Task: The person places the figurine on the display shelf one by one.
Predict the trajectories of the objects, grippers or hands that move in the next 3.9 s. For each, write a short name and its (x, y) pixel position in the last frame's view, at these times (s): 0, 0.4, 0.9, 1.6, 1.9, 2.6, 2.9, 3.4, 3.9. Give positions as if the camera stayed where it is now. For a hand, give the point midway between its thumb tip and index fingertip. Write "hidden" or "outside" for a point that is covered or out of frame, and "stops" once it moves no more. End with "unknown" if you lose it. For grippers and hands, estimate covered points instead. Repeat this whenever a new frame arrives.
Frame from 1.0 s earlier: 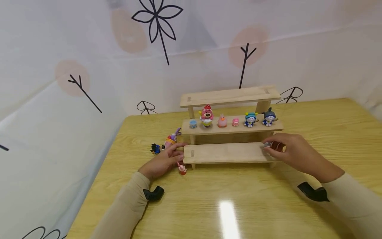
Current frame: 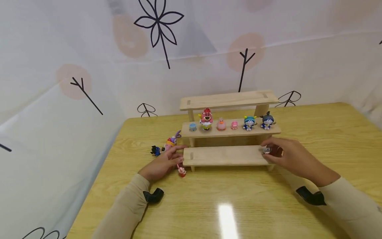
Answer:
left hand: (190, 152) (191, 152) (191, 152) (190, 151) (190, 151) (180, 154) (185, 164) (188, 172) (187, 171)
right hand: (268, 153) (268, 153) (269, 152) (284, 151) stops

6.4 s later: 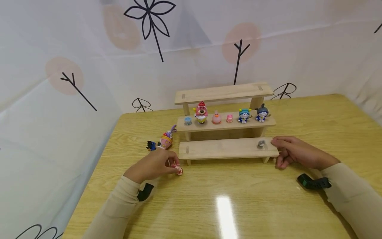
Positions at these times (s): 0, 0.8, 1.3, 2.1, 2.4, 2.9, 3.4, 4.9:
pink and red piglet figurine: (178, 169) (193, 160) (208, 153) (231, 147) (238, 145) (243, 142) (246, 142) (247, 142)
left hand: (184, 170) (198, 162) (213, 155) (240, 148) (247, 146) (253, 143) (255, 142) (236, 140)

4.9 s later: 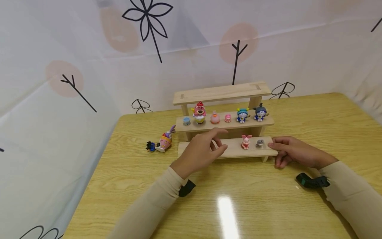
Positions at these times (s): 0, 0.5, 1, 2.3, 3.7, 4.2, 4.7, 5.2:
purple rabbit figurine in a bowl: (165, 141) (165, 141) hidden (166, 137) (159, 128) (158, 119) (169, 115) (179, 121)
left hand: (234, 140) (206, 135) (181, 120) (176, 135) (169, 126) (169, 116) (177, 114) (188, 120)

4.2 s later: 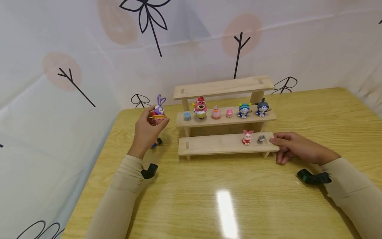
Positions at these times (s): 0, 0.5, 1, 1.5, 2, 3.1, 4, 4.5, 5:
purple rabbit figurine in a bowl: (158, 114) (169, 111) (180, 117) (193, 123) (216, 130) (228, 136) stops
left hand: (169, 111) (177, 109) (189, 115) (203, 124) (225, 132) (238, 138) (238, 137) (219, 138) (192, 133)

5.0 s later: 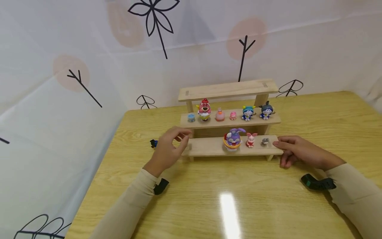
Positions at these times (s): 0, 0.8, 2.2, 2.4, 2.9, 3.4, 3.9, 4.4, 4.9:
black and blue figurine: (154, 143) (154, 143) (158, 142) (158, 142) (159, 142) (162, 139) (167, 138) (181, 137) (200, 141)
left hand: (195, 135) (165, 128) (168, 140) (168, 140) (169, 141) (174, 138) (178, 134) (191, 132) (210, 137)

